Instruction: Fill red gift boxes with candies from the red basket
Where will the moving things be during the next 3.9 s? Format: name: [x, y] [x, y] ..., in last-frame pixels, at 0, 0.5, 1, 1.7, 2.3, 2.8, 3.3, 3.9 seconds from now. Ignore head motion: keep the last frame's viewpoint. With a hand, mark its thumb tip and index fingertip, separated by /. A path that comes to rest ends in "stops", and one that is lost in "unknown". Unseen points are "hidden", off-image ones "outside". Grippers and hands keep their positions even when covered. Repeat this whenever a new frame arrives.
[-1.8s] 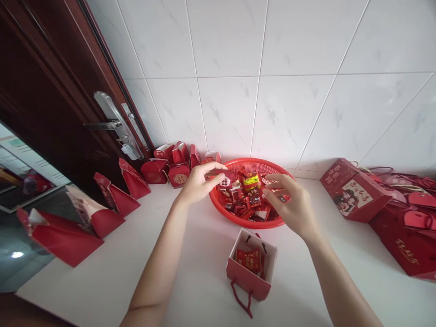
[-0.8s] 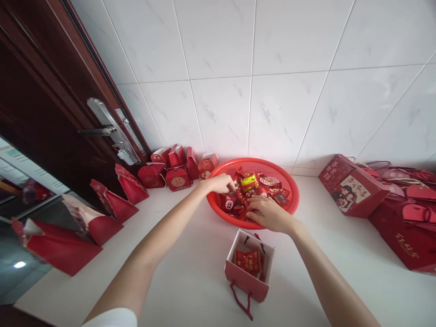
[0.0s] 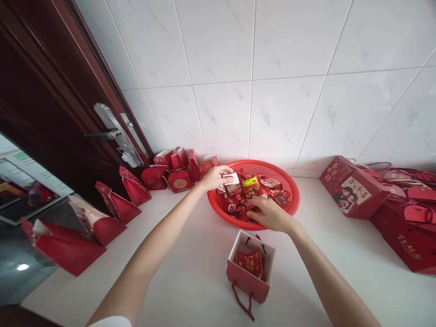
white and red candy packet: [232, 180] [245, 192] [245, 193] [250, 188] [250, 189] [249, 191] stops
left hand: [235, 181]/[233, 175] [250, 184]/[251, 187] [249, 183]/[249, 188] [219, 191]/[227, 190] [231, 181]/[232, 171] [232, 200]/[238, 203] unknown
right hand: [248, 210]/[247, 213] [251, 191]/[252, 195] [253, 191]/[255, 195] [255, 187]/[258, 191] [255, 187]/[257, 191] [255, 187]/[256, 191] [253, 188]/[254, 192] [251, 190]/[254, 193]

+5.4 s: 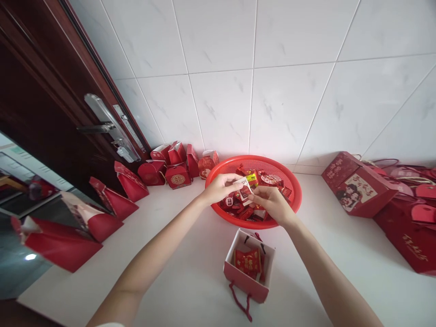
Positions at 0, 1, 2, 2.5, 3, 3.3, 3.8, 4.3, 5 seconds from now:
white and red candy packet: [243, 191] [231, 185] hidden hidden hidden hidden hidden hidden hidden
left hand: [247, 186]/[248, 184] [231, 182]/[241, 181] [229, 196]/[240, 192] [251, 187]/[241, 189] [247, 187]/[240, 191] [245, 179]/[236, 190] [230, 191]/[230, 195] [227, 189]/[234, 189] [227, 194]/[231, 195]
right hand: [246, 194]/[253, 201] [251, 210]/[244, 213] [252, 205]/[251, 209] [246, 190]/[253, 195] [245, 194]/[251, 196] [248, 193]/[251, 193] [248, 194]/[250, 192] [249, 194]/[253, 194] [249, 194]/[254, 194]

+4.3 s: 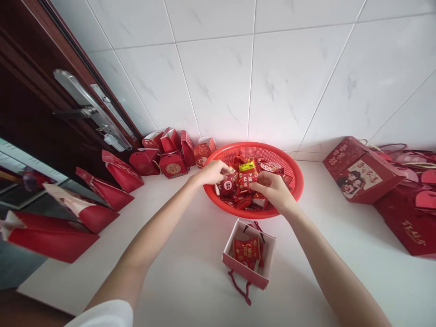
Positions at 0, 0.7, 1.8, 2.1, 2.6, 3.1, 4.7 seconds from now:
red patterned candy packet: [248, 180] [247, 179] [247, 179] [248, 178] [253, 175] [254, 178] [286, 166]
left hand: [225, 178]/[231, 178] [224, 183]/[228, 184] [233, 183]/[238, 181] [225, 183]/[230, 180] [249, 176]/[252, 173] [246, 163]/[249, 166] [270, 180]/[273, 175]
right hand: [247, 184]/[251, 184] [247, 183]/[252, 183] [247, 183]/[252, 184] [248, 183]/[253, 182] [247, 178]/[253, 180] [254, 171]/[261, 178] [295, 155]/[295, 163]

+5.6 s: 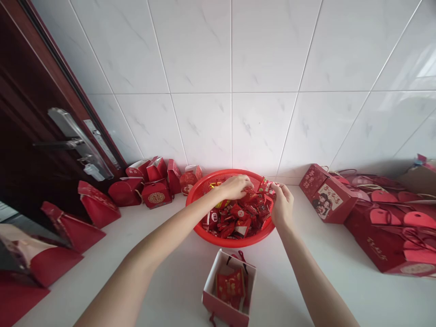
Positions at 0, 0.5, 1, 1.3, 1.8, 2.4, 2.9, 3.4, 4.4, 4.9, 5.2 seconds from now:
red patterned candy packet: [267, 191] [267, 190] [267, 190] [267, 189] [267, 189] [268, 188] [268, 188] [268, 189] [253, 202] [256, 208] hidden
red snack packet with round white label: hidden hidden hidden hidden hidden hidden hidden hidden [241, 219] [233, 294] [234, 317]
left hand: [244, 193]/[251, 189] [233, 204]/[233, 199] [240, 195]/[243, 195] [246, 195]/[252, 194] [245, 199]/[249, 197] [238, 189]/[243, 184] [229, 189]/[240, 185] [229, 196]/[231, 198] [239, 211]/[242, 210] [244, 265]/[250, 267] [224, 272]/[233, 265]
right hand: [271, 183]/[272, 189] [271, 183]/[272, 190] [271, 183]/[273, 189] [272, 183]/[273, 189] [273, 182]/[274, 190] [272, 183]/[274, 189] [272, 183]/[274, 190] [272, 183]/[274, 190] [250, 196]/[250, 194] [250, 197]/[250, 196] [254, 191]/[255, 191]

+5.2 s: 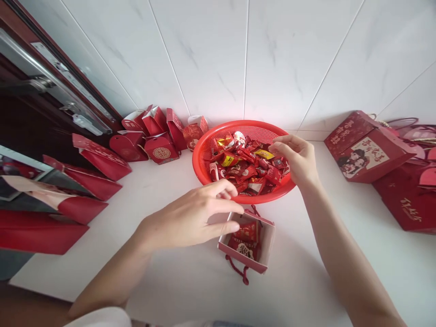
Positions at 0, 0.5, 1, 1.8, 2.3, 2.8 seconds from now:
red gift box with cord handles: [247, 241] [247, 265] [257, 257] [255, 253] [260, 248] [275, 246]
left hand: [237, 227]/[247, 220] [234, 284]/[249, 224] [242, 245]/[262, 218] [240, 255]/[250, 226] [257, 243]/[262, 214] [269, 234]/[275, 217]
right hand: [273, 144]/[274, 144] [277, 227]/[270, 210] [260, 241]/[263, 212] [277, 257]/[274, 238] [270, 246]/[263, 236] [272, 243]/[275, 225]

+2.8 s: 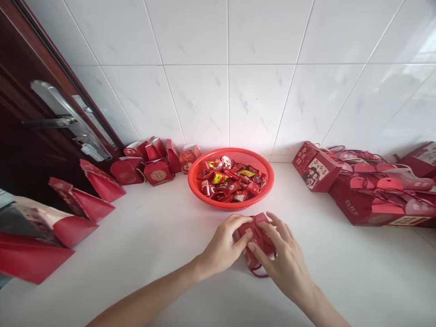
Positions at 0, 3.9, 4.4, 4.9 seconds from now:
red gift box with gold emblem: [158, 173] [151, 191] [221, 239] [245, 247]
left hand: [252, 232]/[256, 219] [138, 180]/[136, 180] [200, 242]/[199, 254] [236, 275]/[245, 273]

